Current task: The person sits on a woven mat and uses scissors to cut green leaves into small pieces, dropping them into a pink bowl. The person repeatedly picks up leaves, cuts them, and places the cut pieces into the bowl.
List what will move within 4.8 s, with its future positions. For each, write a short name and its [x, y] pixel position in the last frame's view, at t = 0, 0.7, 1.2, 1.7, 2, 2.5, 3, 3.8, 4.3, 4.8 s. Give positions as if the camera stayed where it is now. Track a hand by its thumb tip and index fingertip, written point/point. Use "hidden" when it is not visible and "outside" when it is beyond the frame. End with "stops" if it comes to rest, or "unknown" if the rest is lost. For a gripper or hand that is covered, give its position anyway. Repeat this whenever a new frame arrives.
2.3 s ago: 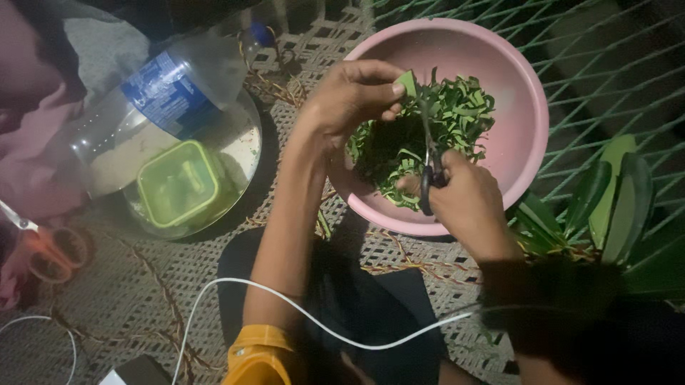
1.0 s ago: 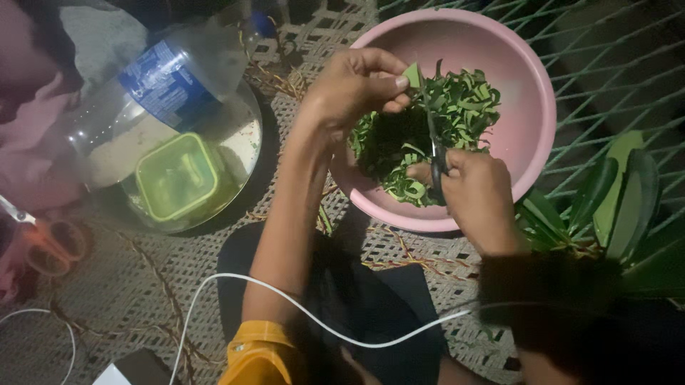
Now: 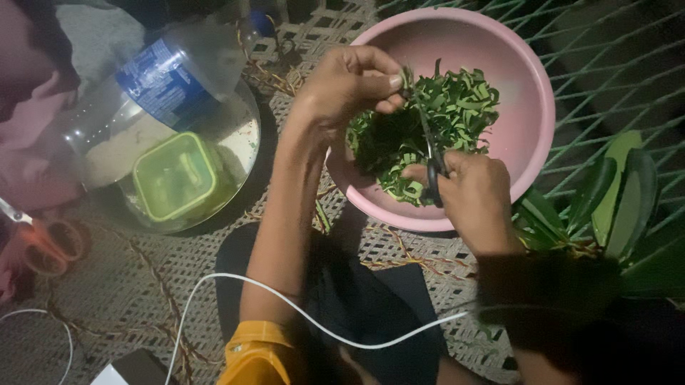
black-handled scissors: [432, 151] [429, 148] [428, 150] [424, 152] [426, 152] [429, 147] [433, 138] [676, 129] [646, 161] [655, 160]
left hand: [396, 80]/[398, 73] [404, 81]/[407, 76] [402, 81]/[406, 68] [404, 80]/[399, 63] [398, 79]/[392, 58] [402, 72]/[396, 53] [398, 66]/[399, 53] [394, 71]/[395, 60] [396, 68]/[398, 62] [395, 72]/[395, 67]
right hand: [405, 173]/[432, 186] [396, 175]/[437, 180] [396, 179]/[436, 185] [393, 182]/[434, 185] [399, 175]/[434, 187] [397, 174]/[435, 182] [401, 166]/[445, 179] [623, 128]/[640, 153] [633, 187]/[647, 201] [669, 185]/[672, 198]

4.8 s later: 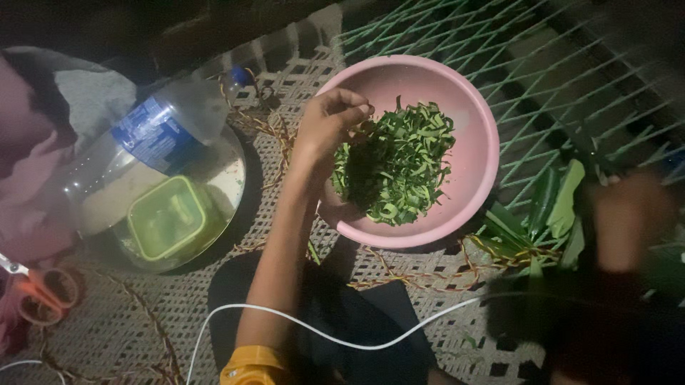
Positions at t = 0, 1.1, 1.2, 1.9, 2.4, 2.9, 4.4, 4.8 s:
black-handled scissors: [601, 169] [536, 172] [530, 168] [663, 130] [490, 165] [453, 164] [506, 129] [511, 141]
long green leaf: hidden hidden hidden [589, 132] [466, 122] [389, 113] [460, 139] [473, 148]
left hand: [365, 111]/[364, 107] [363, 114]/[365, 107] [361, 114]/[363, 107] [387, 122]/[391, 108] [460, 145]/[479, 117] [387, 99]/[392, 113] [464, 155]/[468, 142] [465, 173]/[466, 154]
right hand: [616, 190]/[621, 201] [545, 178]/[561, 166] [538, 183]/[555, 169] [607, 140]/[617, 135] [470, 156]/[468, 155] [431, 190]/[436, 193] [474, 146]/[479, 143] [473, 145]/[476, 147]

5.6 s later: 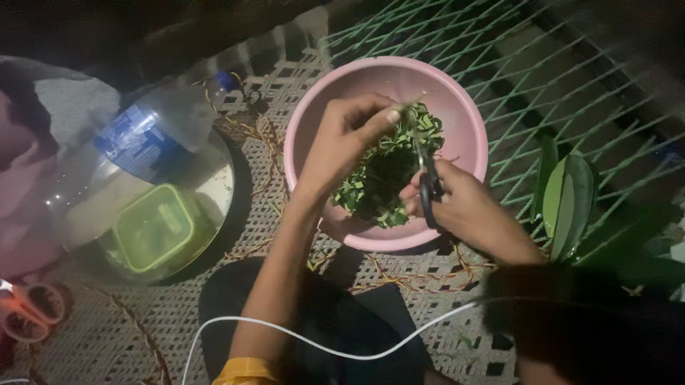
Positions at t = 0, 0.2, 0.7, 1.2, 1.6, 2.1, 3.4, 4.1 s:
black-handled scissors: [426, 169] [423, 159] [410, 162] [400, 178] [396, 170] [394, 173] stops
long green leaf: [394, 115] [392, 119] [375, 126] [375, 129] [373, 130] [370, 135] [359, 132] [362, 133]
left hand: [396, 118]/[400, 119] [395, 127]/[398, 122] [375, 129]/[379, 121] [372, 131]/[375, 126] [372, 133]/[373, 127] [367, 138]/[371, 133] [364, 145]/[366, 118] [358, 138]/[364, 137]
right hand: [407, 199]/[413, 186] [413, 195]/[423, 189] [395, 195]/[426, 201] [378, 208]/[413, 206] [376, 198]/[414, 207] [372, 199]/[413, 205] [369, 204]/[409, 210] [370, 206]/[413, 208]

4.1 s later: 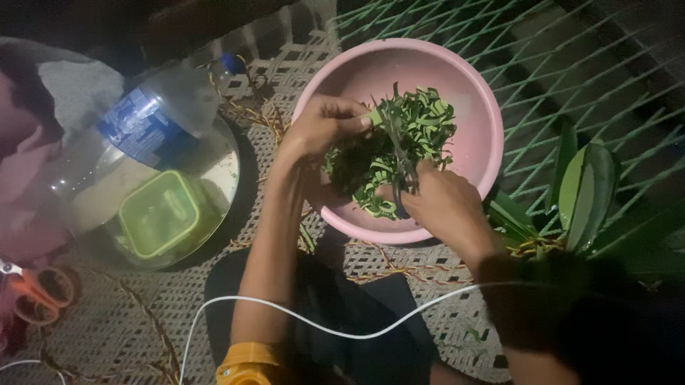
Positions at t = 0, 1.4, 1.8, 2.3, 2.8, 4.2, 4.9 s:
long green leaf: [372, 117] [371, 116] [364, 108] [370, 112] [367, 106] [361, 103] [368, 104]
left hand: [368, 121]/[374, 121] [370, 121]/[375, 121] [369, 110]/[376, 109] [371, 115]/[373, 110] [366, 112]/[374, 102] [356, 110]/[368, 99] [365, 110]/[372, 100]
right hand: [379, 192]/[423, 196] [375, 194]/[415, 195] [380, 181]/[410, 192] [373, 189]/[413, 194] [376, 180]/[410, 191] [380, 180]/[409, 193] [378, 180]/[413, 190]

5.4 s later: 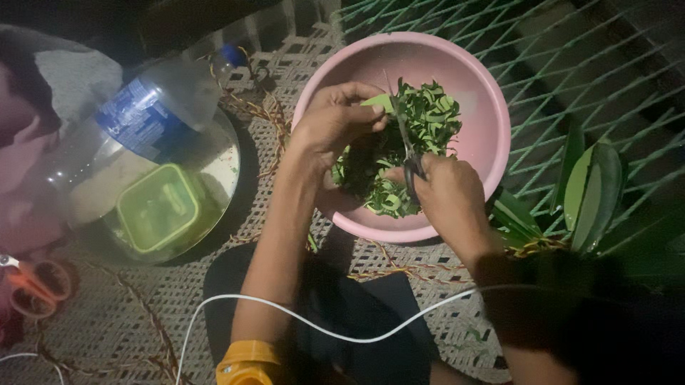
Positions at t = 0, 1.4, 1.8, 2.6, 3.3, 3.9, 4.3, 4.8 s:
black-handled scissors: [410, 153] [406, 151] [412, 148] [416, 139] [411, 151] [409, 153] stops
left hand: [378, 107]/[380, 98] [378, 103]/[382, 84] [378, 97]/[379, 90] [373, 93]/[381, 92] [371, 96]/[373, 93] [371, 104]/[378, 99] [378, 109]/[378, 104] [374, 106]/[375, 98]
right hand: [386, 174]/[419, 185] [375, 184]/[421, 184] [386, 170]/[425, 180] [389, 169]/[433, 176] [384, 180]/[422, 187] [385, 176]/[419, 187] [377, 186]/[416, 191] [377, 189]/[421, 189]

